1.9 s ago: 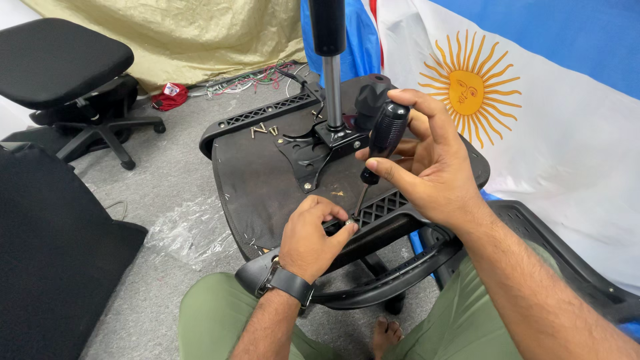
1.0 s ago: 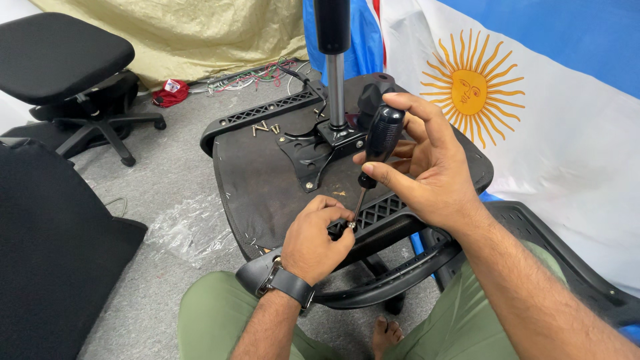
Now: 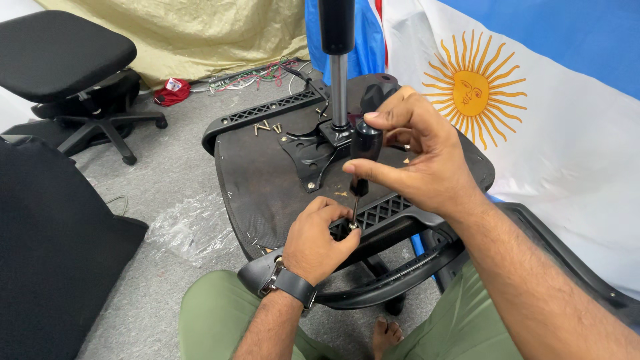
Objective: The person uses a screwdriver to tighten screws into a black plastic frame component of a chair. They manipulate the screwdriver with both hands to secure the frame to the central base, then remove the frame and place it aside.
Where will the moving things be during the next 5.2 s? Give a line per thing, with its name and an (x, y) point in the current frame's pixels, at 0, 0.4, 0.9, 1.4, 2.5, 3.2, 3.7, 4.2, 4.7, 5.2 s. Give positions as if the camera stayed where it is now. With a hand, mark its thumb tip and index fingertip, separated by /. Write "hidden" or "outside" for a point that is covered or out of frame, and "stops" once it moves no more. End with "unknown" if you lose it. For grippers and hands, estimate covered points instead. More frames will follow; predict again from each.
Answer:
black-handled screwdriver: (363, 160) (361, 165) (364, 172) (359, 173) (357, 174) (354, 174) (353, 180) (354, 177) (354, 182) (358, 180)
right hand: (351, 165)/(370, 122) (369, 152)/(389, 134) (352, 160)/(385, 134) (358, 160)/(375, 145) (360, 157)/(376, 137) (351, 153)/(383, 138) (347, 163)/(386, 139) (354, 156)/(383, 142) (346, 165)/(387, 139) (351, 159)/(391, 143)

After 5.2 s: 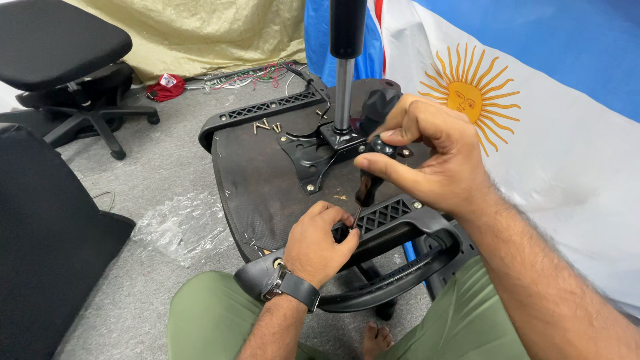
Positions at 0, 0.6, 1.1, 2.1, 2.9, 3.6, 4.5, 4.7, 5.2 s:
right hand: (364, 162)/(405, 147) (368, 163)/(400, 150) (381, 165)/(401, 150) (370, 163)/(407, 147) (382, 158)/(413, 151) (368, 159)/(405, 149) (365, 154)/(405, 143) (382, 161)/(412, 149) (367, 163)/(404, 146)

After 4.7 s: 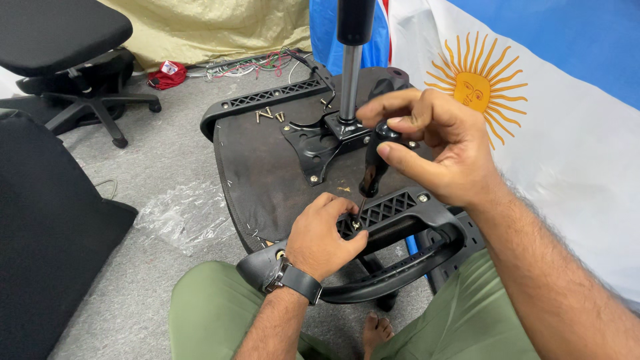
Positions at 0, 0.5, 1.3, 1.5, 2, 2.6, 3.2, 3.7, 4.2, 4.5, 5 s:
right hand: (389, 152)/(421, 140) (373, 154)/(413, 137) (380, 155)/(402, 132) (392, 156)/(411, 138) (375, 159)/(406, 136) (380, 150)/(408, 135) (366, 155)/(399, 135) (371, 154)/(404, 137) (385, 159)/(409, 146) (387, 158)/(407, 143) (367, 162)/(405, 142)

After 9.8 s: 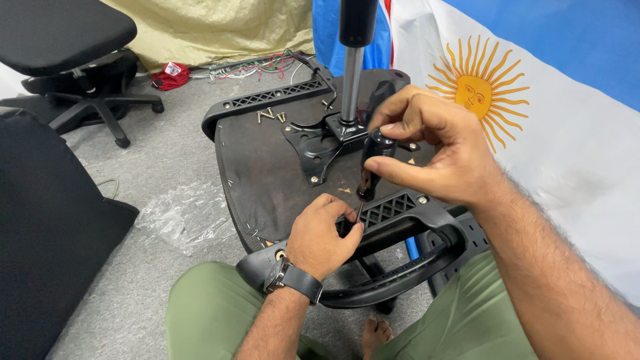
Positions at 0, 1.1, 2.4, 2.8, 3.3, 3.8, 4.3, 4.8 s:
left hand: (359, 228)/(351, 222) (360, 224)/(351, 218) (360, 225)/(351, 219) (360, 225)/(351, 219) (359, 225)/(351, 219) (359, 225)/(351, 219) (359, 224)/(351, 218) (368, 237)/(354, 206)
right hand: (376, 168)/(409, 147) (385, 152)/(411, 139) (368, 149)/(401, 130) (372, 150)/(404, 127) (381, 158)/(415, 141) (388, 150)/(415, 138) (366, 155)/(398, 133) (367, 150)/(407, 128)

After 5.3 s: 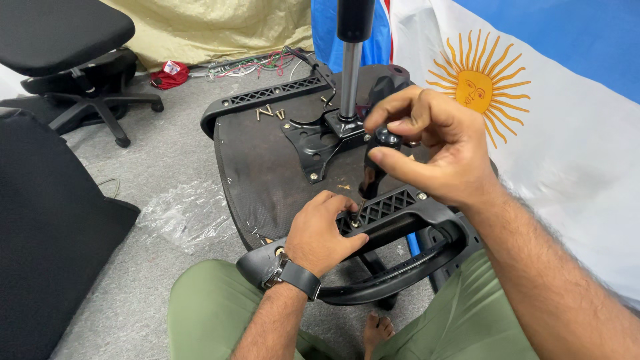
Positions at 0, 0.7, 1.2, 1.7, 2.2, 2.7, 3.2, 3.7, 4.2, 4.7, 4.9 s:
black-handled screwdriver: (374, 171) (377, 165) (396, 173) (449, 161) (463, 161) (454, 157) (397, 170) (375, 169) (362, 169) (333, 170) (325, 172)
silver screw: hidden hidden (379, 152) (379, 152) (359, 164) (341, 174) (276, 243) (276, 258) (282, 252) (273, 251) (274, 253)
left hand: (364, 238)/(352, 211) (367, 204)/(365, 198) (363, 218)/(364, 216) (364, 176)/(363, 167) (389, 160)/(383, 150) (342, 179)/(341, 175) (277, 237)/(277, 228) (281, 252)/(281, 248) (289, 250)/(282, 246) (284, 252)/(282, 231) (289, 256)/(278, 239)
right hand: (381, 157)/(418, 144) (406, 136)/(380, 127) (346, 193)/(353, 193) (419, 136)/(419, 157) (432, 143)/(440, 162) (409, 145)/(425, 159) (358, 158)/(395, 139) (336, 157)/(366, 143) (326, 159)/(351, 145) (307, 159)/(326, 105) (311, 161)/(319, 107)

